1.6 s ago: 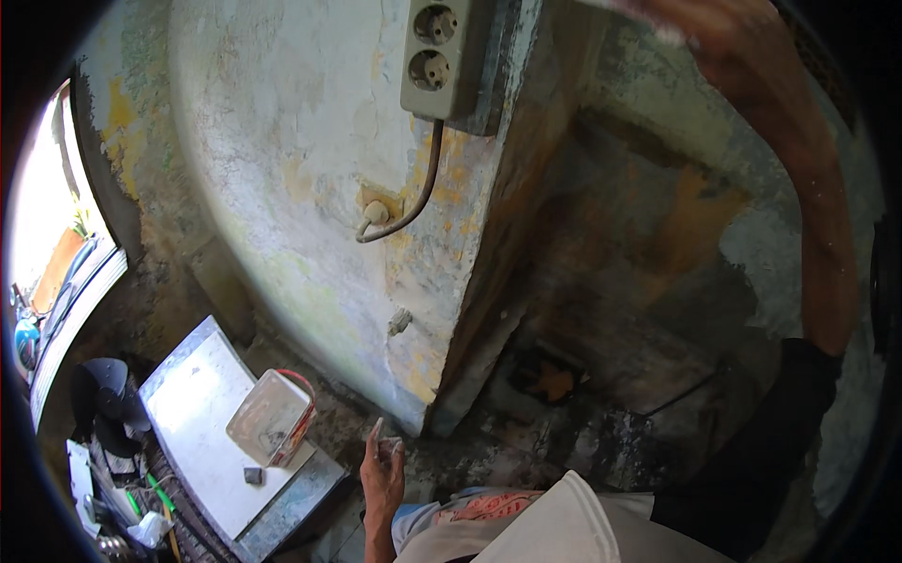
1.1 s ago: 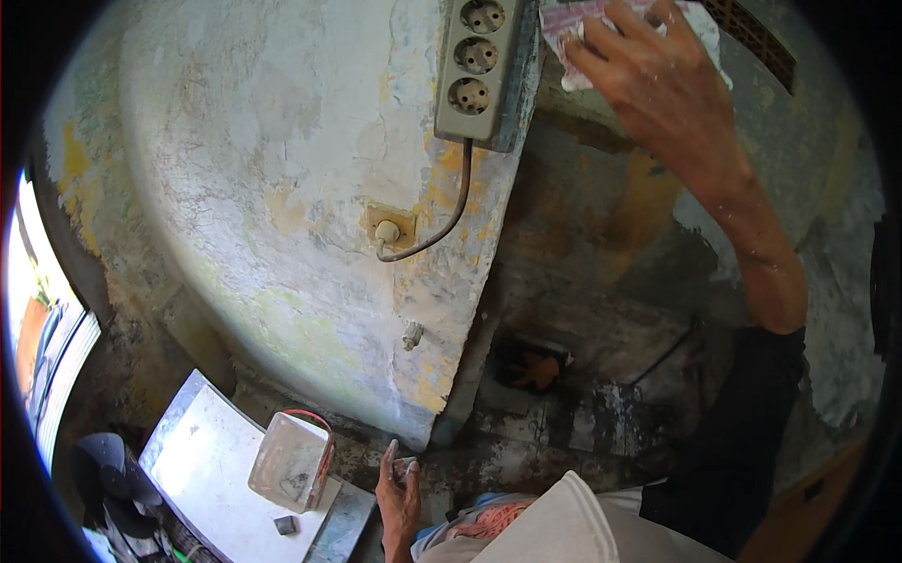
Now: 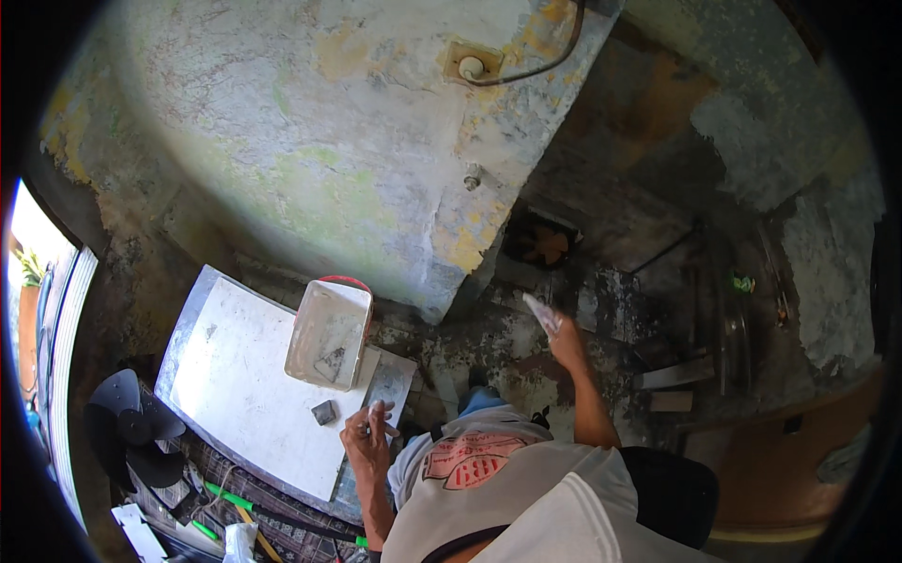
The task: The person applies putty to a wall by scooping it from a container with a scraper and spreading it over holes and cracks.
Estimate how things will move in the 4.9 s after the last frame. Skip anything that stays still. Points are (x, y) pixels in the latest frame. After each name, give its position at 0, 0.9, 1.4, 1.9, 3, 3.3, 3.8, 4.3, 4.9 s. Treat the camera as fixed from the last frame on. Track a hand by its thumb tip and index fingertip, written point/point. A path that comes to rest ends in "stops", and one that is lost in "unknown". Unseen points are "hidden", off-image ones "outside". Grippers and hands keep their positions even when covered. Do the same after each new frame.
red plastic putty spreader: (541, 312) (570, 119) (496, 128) (479, 134) (454, 280) (470, 197) (444, 212) (417, 263) (447, 264)
small metal scraper: (378, 419) (373, 427) (375, 423) (363, 431) (382, 454) (380, 442) (367, 453) (365, 443) (386, 438)
left hand: (375, 402)/(381, 399) (382, 421)/(367, 403) (385, 418)/(368, 400) (372, 425)/(354, 408) (392, 450)/(375, 437) (389, 440)/(371, 425) (377, 448)/(359, 435) (375, 439)/(357, 424) (394, 436)/(380, 421)
right hand: (549, 319)/(549, 300) (539, 153)/(531, 129) (468, 157)/(457, 131) (452, 161)/(443, 139) (449, 292)/(438, 275) (465, 222)/(452, 197) (441, 238)/(431, 208) (423, 278)/(420, 259) (465, 259)/(464, 245)

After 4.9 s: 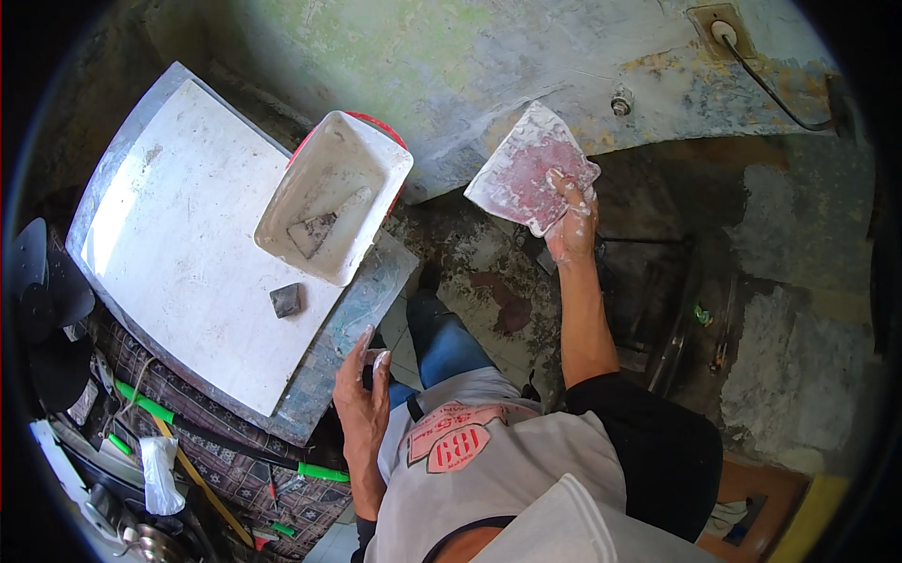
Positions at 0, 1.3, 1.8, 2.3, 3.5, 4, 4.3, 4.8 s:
red plastic putty spreader: (530, 169) (556, 125) (564, 200) (494, 133) (555, 180) (542, 91) (534, 178) (571, 149)
small metal scraper: (374, 359) (587, 163) (599, 221) (572, 215) (575, 259) (571, 260) (569, 257) (559, 267)
left hand: (385, 359)/(368, 333) (529, 120)/(527, 133) (547, 212)/(523, 188) (500, 157)/(488, 125) (535, 205)/(558, 172) (518, 118)/(557, 96) (504, 197)/(542, 171) (566, 189)/(582, 148)
right hand: (558, 177)/(561, 161) (569, 151)/(575, 151) (575, 210)/(578, 214) (558, 209)/(554, 190) (570, 256)/(568, 245) (565, 259)/(563, 247) (564, 256)/(562, 243) (556, 270)/(553, 258)

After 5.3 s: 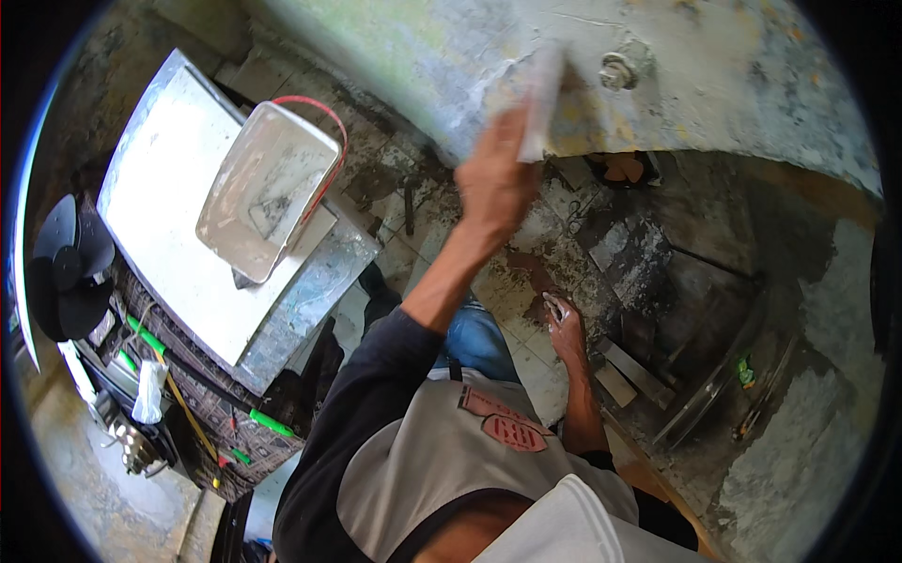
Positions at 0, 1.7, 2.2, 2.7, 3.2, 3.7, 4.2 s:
red plastic putty spreader: (540, 99) (401, 311) (333, 285) (332, 261) (322, 255) (322, 255) (297, 291)
small metal scraper: (554, 308) (544, 255) (423, 194) (296, 142) (250, 201) (330, 140) (293, 164)
white putty tub with red handle: (271, 191) (271, 191) (284, 187) (277, 193) (245, 202) (277, 188) (251, 221)
left hand: (540, 163)/(543, 118) (402, 346)/(399, 309) (342, 308)/(332, 295) (338, 294)/(323, 269) (334, 290)/(314, 260) (329, 278)/(309, 249) (310, 299)/(299, 278)
right hand: (547, 312)/(545, 295) (531, 280)/(523, 265) (323, 186)/(314, 170) (298, 142)/(292, 133) (255, 211)/(249, 196) (340, 146)/(329, 121) (304, 181)/(289, 160)

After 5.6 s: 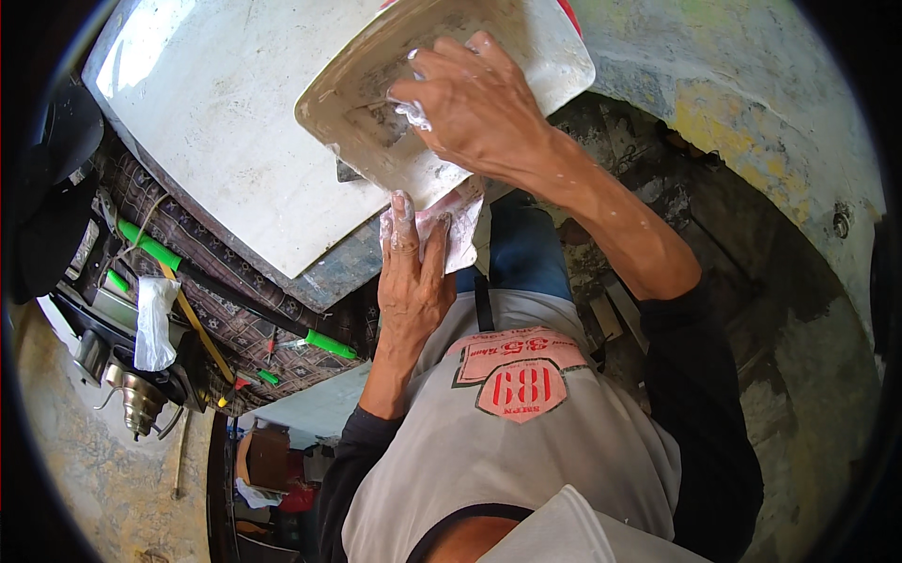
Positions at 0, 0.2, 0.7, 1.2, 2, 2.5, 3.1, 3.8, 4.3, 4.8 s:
red plastic putty spreader: (440, 225) (435, 221) (391, 215) (386, 210) (372, 204) (376, 198) (405, 205) (411, 202) (460, 272) (600, 329)
small metal scraper: (409, 110) (419, 80) (375, 86) (429, 41) (401, 64) (383, 83) (405, 94) (453, 54) (629, 244) (672, 248)
white putty tub with red handle: (443, 87) (432, 84) (437, 78) (444, 67) (440, 64) (435, 55) (436, 42) (441, 40) (452, 24) (452, 24)
left hand: (434, 258)/(442, 215) (421, 256)/(434, 215) (389, 247)/(409, 200) (389, 241)/(391, 203) (372, 239)/(381, 196) (375, 235)/(382, 193) (407, 236)/(420, 200) (434, 222)/(438, 196) (411, 278)/(393, 214) (562, 340)/(558, 251)
right hand: (421, 109)/(404, 88) (430, 76)/(420, 61) (382, 74)/(391, 70) (449, 32)/(441, 20) (414, 55)/(405, 34) (427, 60)/(398, 32) (453, 75)/(443, 42) (490, 45)/(495, 38) (651, 256)/(655, 239) (676, 269)/(686, 261)

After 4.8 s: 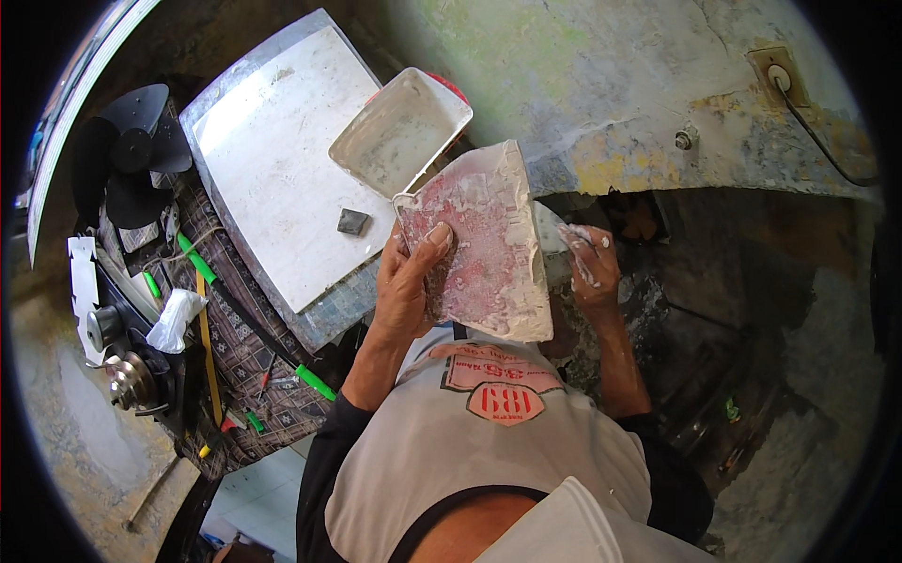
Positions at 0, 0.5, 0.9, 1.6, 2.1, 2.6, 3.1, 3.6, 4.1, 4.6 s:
red plastic putty spreader: (476, 242) (524, 181) (588, 124) (634, 195) (604, 135) (590, 135) (604, 139) (554, 181) (613, 155) (582, 123)
small metal scraper: (560, 235) (578, 309) (590, 353) (618, 338) (600, 338) (606, 339) (606, 325) stops
left hand: (439, 229)/(439, 202) (520, 200)/(517, 187) (584, 147)/(581, 121) (611, 217)/(630, 191) (583, 160)/(615, 154) (563, 151)/(604, 155) (586, 169)/(620, 159) (542, 198)/(573, 191) (608, 195)/(622, 165) (583, 153)/(586, 123)
right hand: (575, 254)/(570, 236) (576, 320)/(582, 311) (585, 364)/(591, 356) (614, 347)/(619, 338) (599, 350)/(604, 341) (605, 350)/(609, 342) (605, 339)/(610, 329) stops

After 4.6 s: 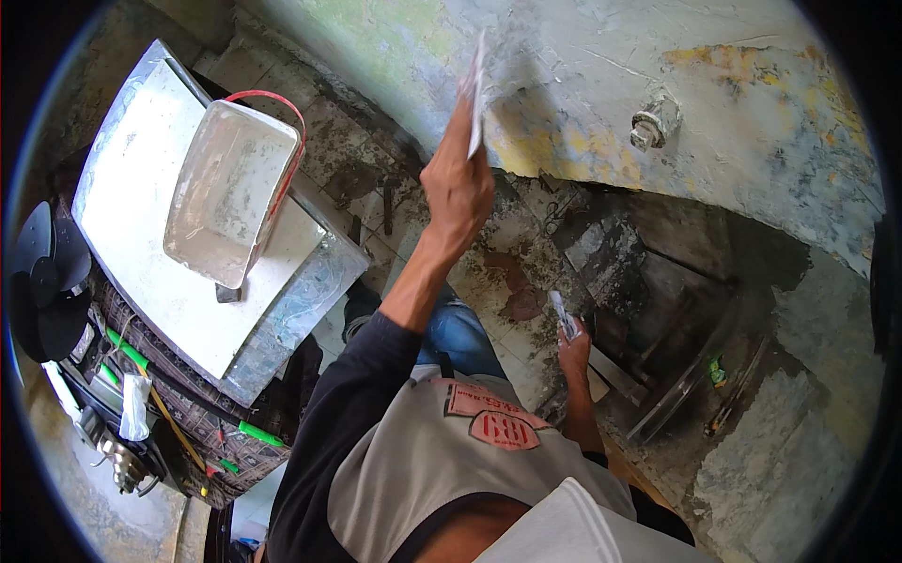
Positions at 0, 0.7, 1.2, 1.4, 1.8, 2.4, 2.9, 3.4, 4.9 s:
red plastic putty spreader: (476, 93) (522, 86) (471, 92) (482, 43) (482, 194) (508, 218) (522, 260) (555, 201) (526, 264)
left hand: (484, 139)/(481, 93) (501, 158)/(520, 120) (448, 137)/(468, 101) (466, 106)/(494, 77) (468, 224)/(494, 200) (475, 251)/(489, 224) (489, 273)/(515, 256) (508, 238)/(540, 224) (490, 266)/(511, 245)

